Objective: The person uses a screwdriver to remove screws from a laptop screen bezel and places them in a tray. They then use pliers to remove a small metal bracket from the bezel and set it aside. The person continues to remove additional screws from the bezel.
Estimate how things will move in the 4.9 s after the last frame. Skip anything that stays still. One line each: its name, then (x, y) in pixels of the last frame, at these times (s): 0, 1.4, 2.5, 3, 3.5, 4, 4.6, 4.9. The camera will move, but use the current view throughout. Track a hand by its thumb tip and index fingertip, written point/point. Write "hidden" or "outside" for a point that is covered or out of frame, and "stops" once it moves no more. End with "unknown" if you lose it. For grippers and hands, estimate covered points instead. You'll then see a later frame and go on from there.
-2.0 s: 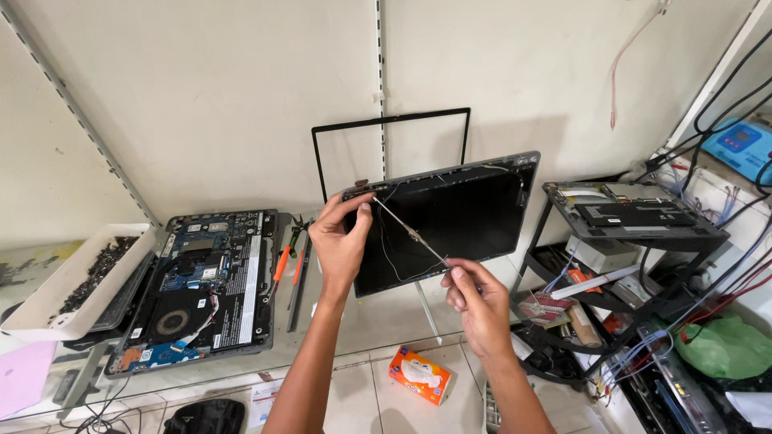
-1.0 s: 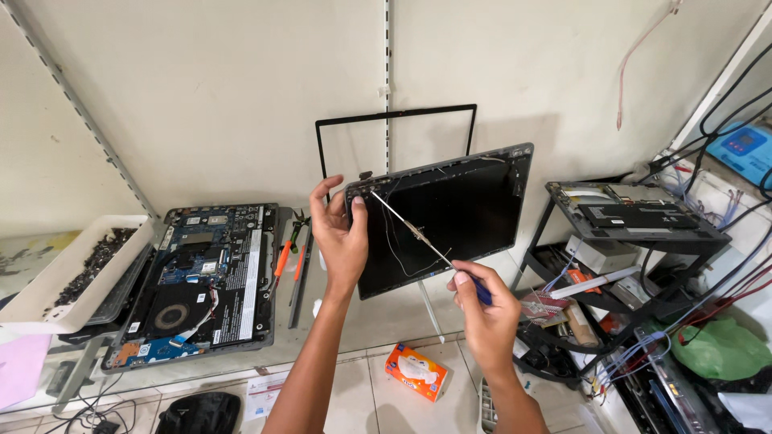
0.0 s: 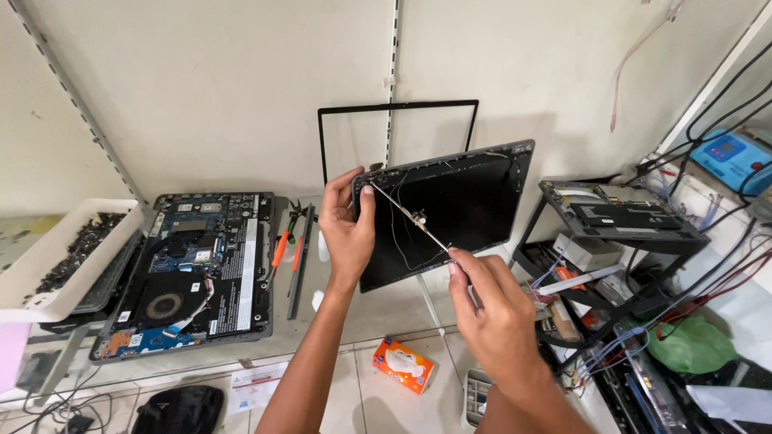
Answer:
blue-handled screwdriver: (431, 235) (426, 240) (432, 243) (431, 240) (432, 243) (440, 241) (447, 236) (439, 245)
right hand: (457, 268)/(452, 254) (426, 259)/(471, 281) (433, 279)/(458, 252) (436, 262)/(454, 254) (436, 264)/(455, 256) (451, 259)/(468, 256) (463, 260)/(480, 253) (444, 265)/(456, 260)

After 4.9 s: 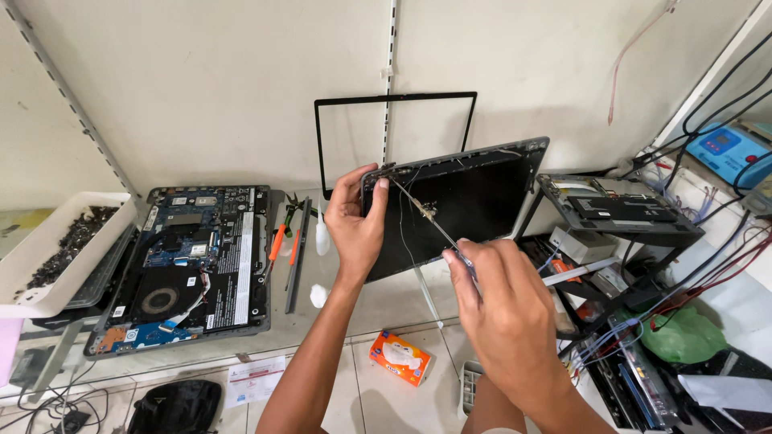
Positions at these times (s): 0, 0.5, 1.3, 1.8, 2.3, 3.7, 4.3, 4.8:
blue-handled screwdriver: (444, 235) (445, 233) (415, 198) (412, 195) (413, 193) (450, 247) stops
left hand: (382, 182)/(373, 169) (380, 183)/(374, 169) (392, 194)/(395, 186) (398, 193)/(396, 184) (397, 189)/(396, 184) stops
right hand: (448, 256)/(461, 250) (449, 254)/(472, 252) (448, 234)/(433, 222) (444, 231)/(429, 220) (446, 231)/(429, 219) (479, 278)/(471, 269) (478, 276)/(473, 265) (480, 276)/(476, 264)

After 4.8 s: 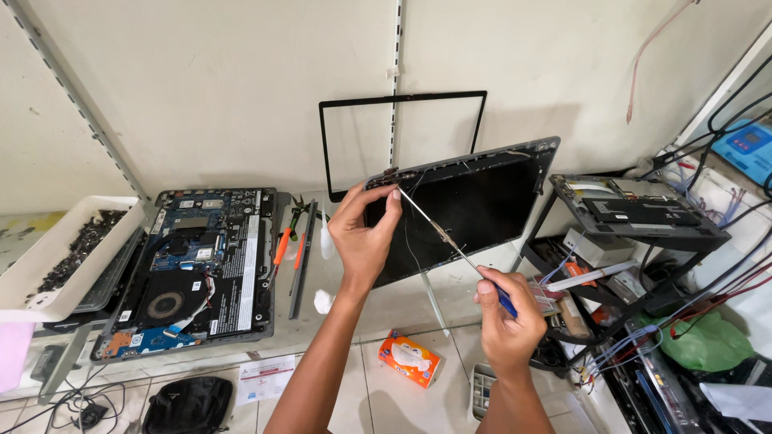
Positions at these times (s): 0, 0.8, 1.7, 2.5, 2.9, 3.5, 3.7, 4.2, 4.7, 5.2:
laptop screen in gray lid: (457, 211) (458, 212) (453, 212) (446, 211) (441, 214) (442, 216) (445, 215) stops
blue-handled screwdriver: (458, 251) (459, 246) (442, 252) (439, 258) (439, 261) stops
left hand: (395, 192)/(395, 188) (385, 195)/(395, 186) (379, 195)/(373, 172) (377, 197)/(373, 176) (374, 197)/(371, 176) (373, 200)/(373, 178) (374, 201)/(375, 179) stops
right hand: (486, 284)/(482, 271) (488, 277)/(481, 266) (470, 282)/(467, 268) (461, 286)/(461, 272) (458, 300)/(474, 279) (448, 305)/(476, 263) (459, 291)/(479, 300) (450, 295)/(474, 276) (449, 293)/(464, 284) (455, 285)/(479, 289)

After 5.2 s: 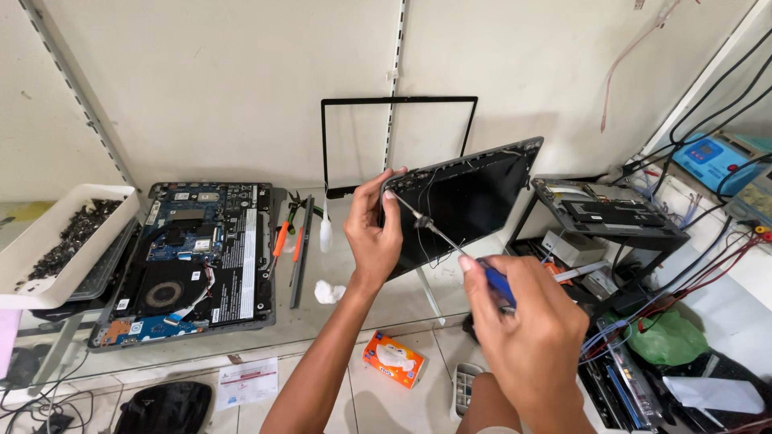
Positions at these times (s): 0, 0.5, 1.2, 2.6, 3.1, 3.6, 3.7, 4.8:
blue-handled screwdriver: (455, 246) (457, 245) (459, 250) (455, 247) (457, 245) (461, 246) (459, 246) (525, 164)
right hand: (468, 264)/(489, 268) (467, 261)/(493, 276) (468, 271)/(485, 271) (464, 276)/(492, 260) (462, 269)/(486, 270) (475, 260)/(493, 269) (462, 274)/(493, 255) (563, 207)/(535, 203)

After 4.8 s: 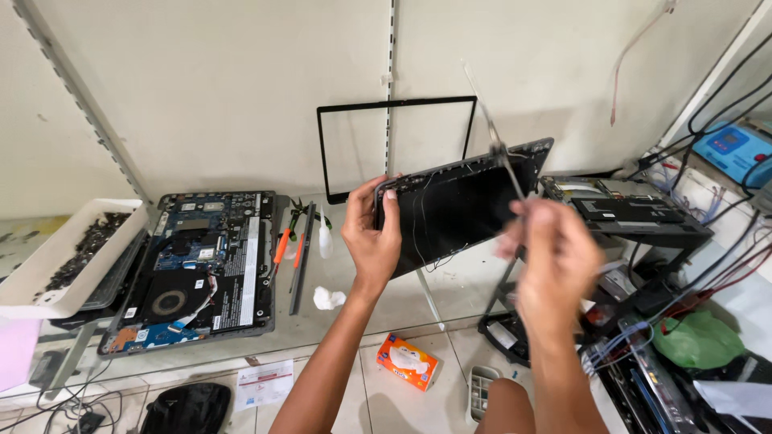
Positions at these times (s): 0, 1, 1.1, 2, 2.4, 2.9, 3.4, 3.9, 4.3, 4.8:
blue-handled screwdriver: (507, 165) (389, 222) (393, 222) (440, 168) (464, 160) (491, 238) (464, 241) (461, 238) (467, 235) (467, 234)
right hand: (546, 209)/(520, 205) (406, 180)/(408, 188) (404, 184)/(408, 191) (432, 155)/(424, 146) (468, 162)/(468, 145) (525, 291)/(505, 265) (490, 274)/(480, 255) (479, 269)/(484, 244) (479, 258)/(496, 252) (483, 261)/(493, 252)

